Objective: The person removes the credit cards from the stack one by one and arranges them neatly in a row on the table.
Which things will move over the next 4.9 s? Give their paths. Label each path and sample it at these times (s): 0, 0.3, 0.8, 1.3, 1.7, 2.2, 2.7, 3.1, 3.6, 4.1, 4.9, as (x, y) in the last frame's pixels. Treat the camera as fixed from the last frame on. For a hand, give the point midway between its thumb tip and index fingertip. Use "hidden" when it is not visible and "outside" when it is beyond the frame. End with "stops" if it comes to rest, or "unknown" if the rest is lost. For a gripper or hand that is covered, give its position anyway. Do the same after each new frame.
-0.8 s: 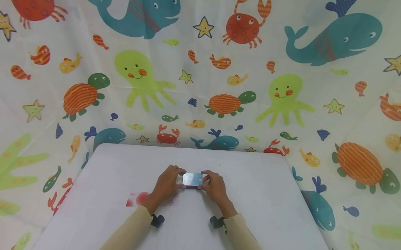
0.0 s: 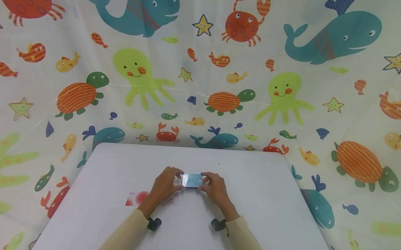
light blue card: (192, 181) (192, 182) (193, 186) (193, 189) (193, 191) (194, 193) (195, 194) (196, 194) (196, 194) (196, 194) (197, 197)
left hand: (180, 181) (180, 183) (180, 187) (180, 190) (180, 192) stops
right hand: (196, 181) (197, 183) (198, 187) (198, 190) (198, 191) (198, 193) (200, 194) (201, 195) (201, 195) (201, 195) (202, 190)

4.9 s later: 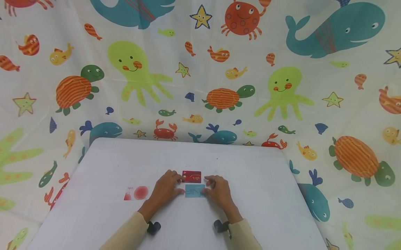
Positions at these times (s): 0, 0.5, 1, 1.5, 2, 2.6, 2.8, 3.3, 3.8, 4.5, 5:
left hand: (181, 186) (179, 179) (179, 177) (180, 178) (180, 178) (180, 177) (180, 177) (180, 176) (181, 174) (183, 176) (185, 177)
right hand: (200, 184) (198, 179) (197, 176) (196, 177) (196, 177) (196, 177) (195, 176) (195, 175) (196, 175) (199, 175) (200, 176)

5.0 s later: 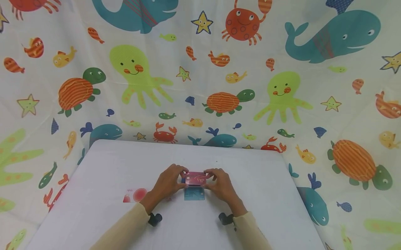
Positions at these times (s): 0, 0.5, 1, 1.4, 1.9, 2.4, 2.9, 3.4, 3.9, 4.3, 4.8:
dark red VIP card: (196, 178) (199, 180) (201, 181) (204, 184) (206, 185) (208, 186) (211, 186) (214, 187) (217, 187) (218, 188) (220, 190)
left hand: (184, 180) (187, 181) (190, 182) (192, 185) (195, 186) (197, 186) (200, 186) (203, 187) (206, 188) (208, 189) (209, 190)
right hand: (200, 179) (202, 180) (205, 182) (207, 185) (209, 186) (212, 187) (215, 187) (217, 188) (221, 188) (222, 189) (223, 190)

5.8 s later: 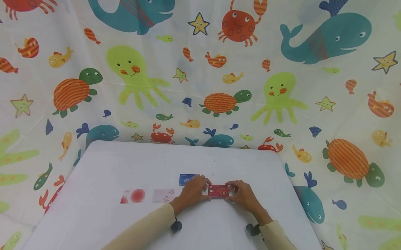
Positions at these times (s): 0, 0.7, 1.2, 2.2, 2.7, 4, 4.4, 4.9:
left hand: (209, 192) (209, 192) (208, 192) (203, 189) (197, 185) (181, 179) (179, 180) (180, 182)
right hand: (222, 191) (221, 192) (221, 193) (217, 185) (212, 182) (198, 179) (194, 180) (193, 180)

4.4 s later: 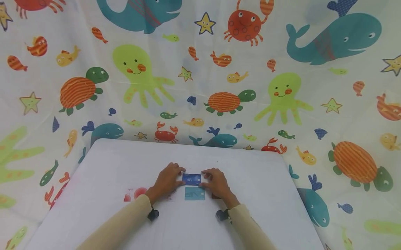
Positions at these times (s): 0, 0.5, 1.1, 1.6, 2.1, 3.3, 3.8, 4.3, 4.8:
dark blue VIP card: (192, 179) (192, 179) (192, 177) (191, 175) (190, 176) (190, 171) (192, 172) (195, 172) (200, 174)
left hand: (182, 178) (182, 180) (182, 177) (182, 177) (182, 176) (183, 174) (185, 175) (187, 174) (191, 175)
right hand: (197, 179) (195, 179) (195, 177) (194, 176) (194, 176) (195, 174) (198, 174) (201, 174) (205, 175)

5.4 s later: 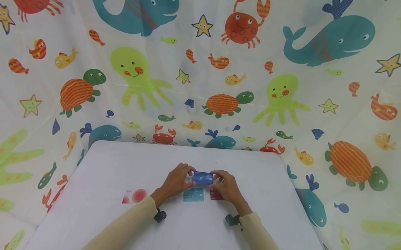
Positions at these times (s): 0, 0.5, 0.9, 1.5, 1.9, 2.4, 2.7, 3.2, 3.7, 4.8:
dark blue VIP card: (203, 178) (206, 178) (209, 180) (215, 182) (218, 183) (221, 185) (223, 185) (226, 186) (230, 186) (237, 187)
left hand: (192, 178) (195, 178) (198, 180) (204, 181) (207, 183) (209, 183) (211, 184) (214, 184) (218, 185) (226, 186)
right hand: (207, 179) (210, 179) (213, 181) (218, 183) (222, 184) (225, 186) (227, 187) (231, 187) (234, 187) (243, 188)

